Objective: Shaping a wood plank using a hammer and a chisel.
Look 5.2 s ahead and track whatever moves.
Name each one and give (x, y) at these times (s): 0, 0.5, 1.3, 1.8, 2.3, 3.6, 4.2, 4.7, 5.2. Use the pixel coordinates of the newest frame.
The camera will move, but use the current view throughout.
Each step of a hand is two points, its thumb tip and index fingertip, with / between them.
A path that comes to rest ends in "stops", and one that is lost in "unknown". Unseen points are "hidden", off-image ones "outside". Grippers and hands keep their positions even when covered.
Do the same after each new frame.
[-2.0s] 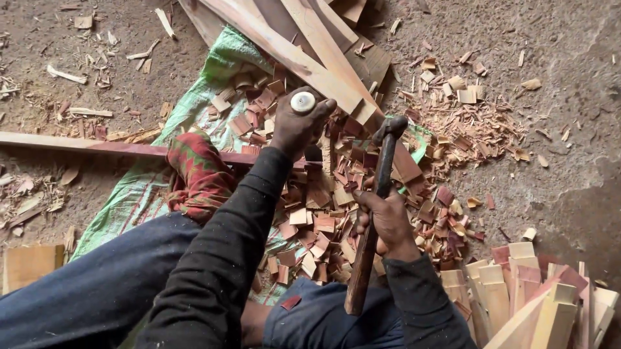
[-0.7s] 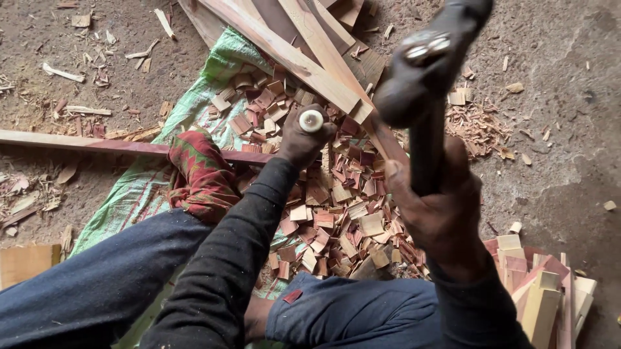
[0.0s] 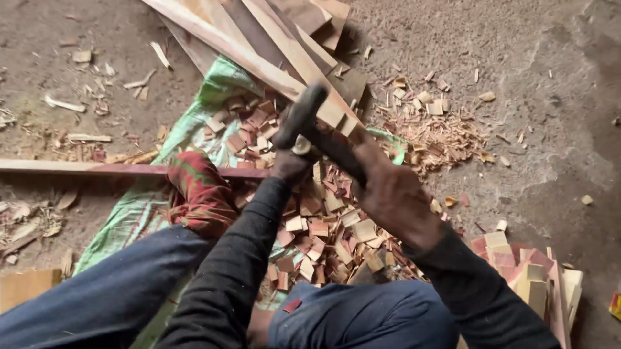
hammer with dark wooden handle: (340, 155) (367, 150) (379, 190) (375, 191) (373, 188) (379, 171) (394, 152) (404, 166) (355, 168)
chisel with pale round-topped handle: (300, 148) (302, 150) (260, 148) (246, 155) (244, 153) (322, 138) (324, 138) (330, 143) (319, 157)
left hand: (317, 148)/(310, 128) (325, 151)/(321, 135) (303, 153)/(288, 163) (278, 165)/(275, 157) (272, 168)/(263, 177) (347, 142)/(339, 140) (346, 145)/(342, 122) (349, 148)/(345, 138) (341, 157)/(342, 141)
right hand: (364, 174)/(359, 153) (360, 167)/(363, 151) (358, 195)/(365, 191) (358, 189)/(363, 184) (355, 186)/(361, 181) (360, 190)/(370, 178) (379, 173)/(384, 149) (380, 174)/(382, 167) (385, 175)/(390, 163)

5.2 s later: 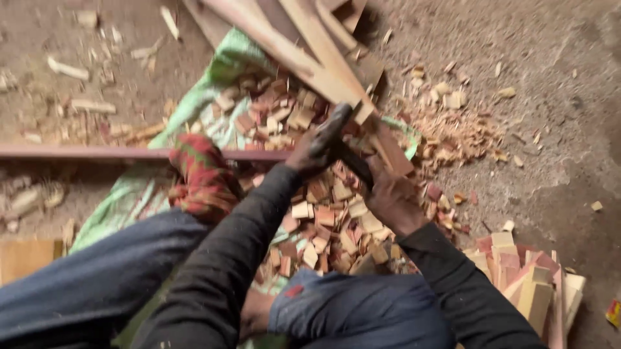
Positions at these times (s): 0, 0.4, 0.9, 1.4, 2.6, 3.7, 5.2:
hammer with dark wooden handle: (355, 163) (348, 166) (356, 156) (380, 170) (370, 173) (363, 171) (412, 157)
chisel with pale round-topped handle: (318, 150) (312, 158) (314, 146) (324, 148) (312, 124) (300, 120) (300, 119)
left hand: (341, 151)/(343, 134) (336, 143)/(342, 116) (338, 147)/(335, 115) (347, 153)/(338, 151) (336, 127)/(331, 123) (327, 137)/(324, 129) (326, 119)/(316, 123)
right hand: (386, 170)/(391, 158) (361, 176)/(372, 152) (367, 177)/(377, 158) (370, 186)/(380, 179) (367, 186)/(375, 183) (344, 188)/(355, 182) (377, 171)/(386, 165)

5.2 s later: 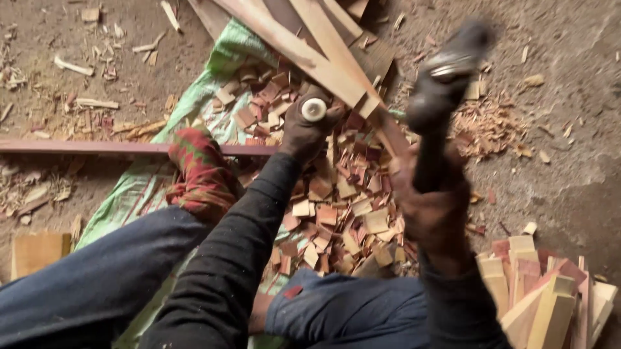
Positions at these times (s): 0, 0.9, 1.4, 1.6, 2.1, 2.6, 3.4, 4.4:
hammer with dark wooden handle: (430, 155) (384, 167) (390, 170) (389, 171) (388, 170) (367, 148) (362, 154) (389, 174)
chisel with pale round-topped handle: (312, 112) (280, 107) (302, 99) (303, 99) (303, 98) (314, 125) (316, 143) (260, 133)
left hand: (340, 113)/(329, 117) (310, 96)/(299, 97) (330, 92)/(322, 99) (331, 91)/(321, 99) (332, 92)/(323, 99) (340, 117)/(338, 117) (337, 135)/(338, 117) (297, 147)/(288, 146)
right hand: (391, 170)/(401, 164) (367, 182)/(375, 181) (367, 182)/(375, 175) (367, 182)/(374, 175) (368, 185)/(376, 176) (392, 163)/(387, 150) (383, 175)/(382, 156) (370, 179)/(377, 171)

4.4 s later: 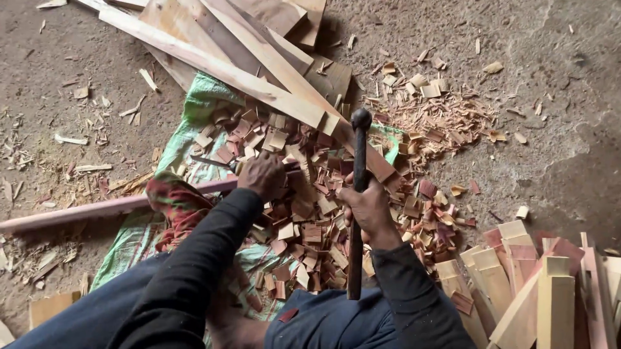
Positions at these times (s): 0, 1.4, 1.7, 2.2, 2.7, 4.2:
hammer with dark wooden handle: (359, 182) (363, 183) (362, 182) (368, 175) (364, 171) (362, 177)
chisel with pale round-topped handle: (243, 170) (232, 173) (239, 172) (275, 117) (294, 141) (298, 148)
long narrow reddish wood plank: (144, 201) (146, 214) (142, 207) (135, 206) stops
left hand: (280, 174)/(272, 175) (262, 180)/(259, 187) (272, 178)/(267, 184) (291, 136)/(290, 122) (320, 141)/(312, 141) (318, 143)/(311, 130)
right hand: (341, 191)/(348, 182) (345, 187)/(351, 180) (343, 187)/(351, 180) (347, 184)/(356, 176) (346, 182)/(355, 175) (352, 187)/(362, 183)

